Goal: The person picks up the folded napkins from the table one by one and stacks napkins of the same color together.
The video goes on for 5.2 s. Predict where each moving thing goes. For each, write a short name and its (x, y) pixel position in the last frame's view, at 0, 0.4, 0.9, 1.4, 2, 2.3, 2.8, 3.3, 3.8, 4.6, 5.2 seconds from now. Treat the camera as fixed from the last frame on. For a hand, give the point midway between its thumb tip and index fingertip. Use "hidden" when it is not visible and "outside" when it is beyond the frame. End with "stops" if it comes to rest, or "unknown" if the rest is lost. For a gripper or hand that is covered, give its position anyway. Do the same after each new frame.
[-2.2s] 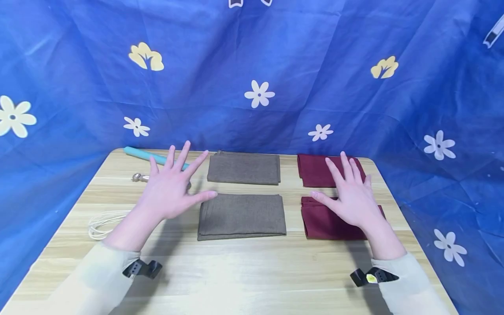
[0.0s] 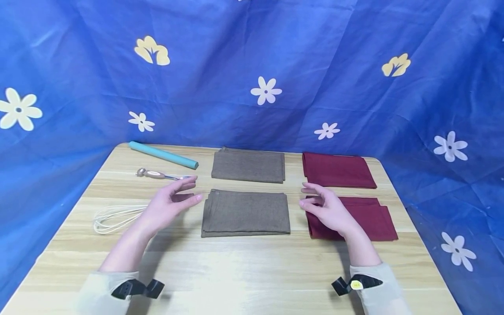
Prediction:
folded gray-brown napkin: (247, 213) (247, 213) (247, 213) (248, 213) (249, 214) (249, 214) (249, 215) (250, 211) (251, 203) (252, 182) (250, 167)
left hand: (184, 187) (191, 195) (193, 202) (195, 203) (202, 209) (202, 207) (200, 202) (200, 198) (201, 190) (200, 170) (200, 156)
right hand: (288, 194) (282, 199) (276, 204) (274, 207) (273, 209) (272, 209) (274, 208) (275, 205) (279, 198) (278, 175) (274, 162)

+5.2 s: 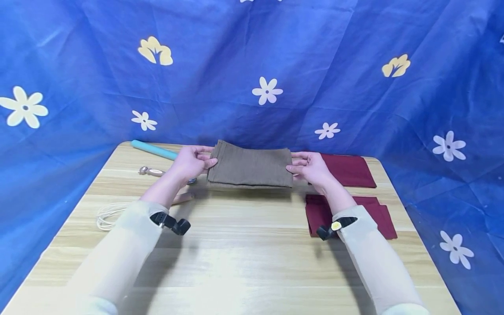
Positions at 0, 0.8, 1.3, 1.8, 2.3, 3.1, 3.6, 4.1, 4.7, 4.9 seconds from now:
left hand: (202, 155) (202, 148) (204, 149) (204, 153) (204, 153) (203, 156) (200, 157) (198, 158) (212, 163) (218, 166)
right hand: (274, 162) (269, 154) (267, 155) (268, 158) (268, 157) (268, 159) (272, 161) (280, 161) (296, 166) (306, 167)

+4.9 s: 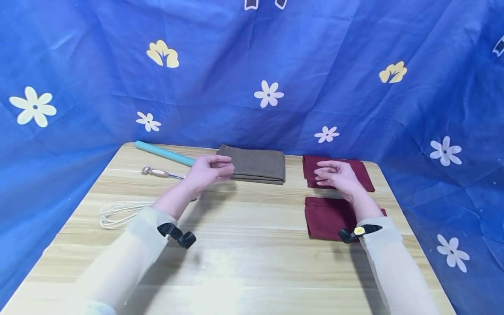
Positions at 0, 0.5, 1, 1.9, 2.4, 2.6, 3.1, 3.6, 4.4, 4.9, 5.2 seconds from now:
folded burgundy napkin: (348, 220) (348, 220) (348, 220) (348, 220) (349, 219) (350, 220) (351, 220) (349, 220) (350, 217) (352, 206) (352, 195)
left hand: (219, 165) (234, 173) (252, 182) (287, 209) (296, 208) (300, 208) (305, 210) (300, 211) (300, 209) (303, 196) (302, 186)
right hand: (305, 169) (337, 180) (362, 192) (370, 210) (371, 213) (370, 215) (367, 215) (365, 217) (369, 214) (371, 202) (370, 192)

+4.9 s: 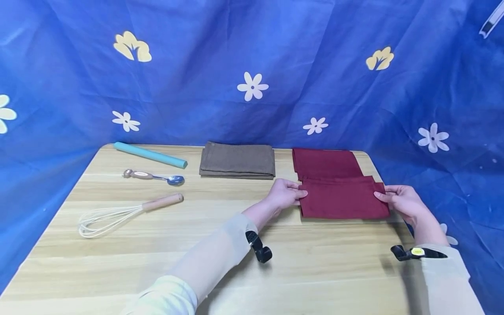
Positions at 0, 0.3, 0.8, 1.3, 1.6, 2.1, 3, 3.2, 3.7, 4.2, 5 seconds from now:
folded burgundy napkin: (343, 199) (343, 188) (336, 174) (334, 166) (330, 163) stops
left hand: (293, 191) (292, 181) (288, 166) (287, 161) (285, 158) (285, 166) (286, 164) stops
right hand: (362, 193) (360, 183) (355, 170) (350, 160) (348, 157) (347, 165) (350, 165) (351, 164) (352, 167) (351, 167) (355, 164)

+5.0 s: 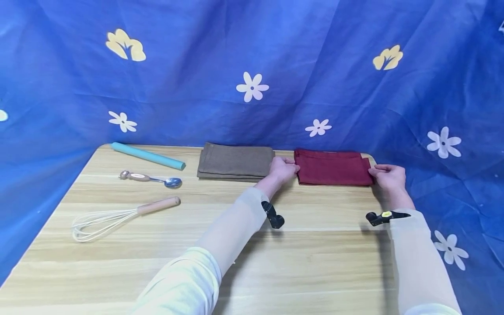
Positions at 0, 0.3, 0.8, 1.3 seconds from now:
left hand: (284, 164) (283, 161) (283, 151) (263, 146)
right hand: (360, 167) (366, 166) (363, 157) (350, 153)

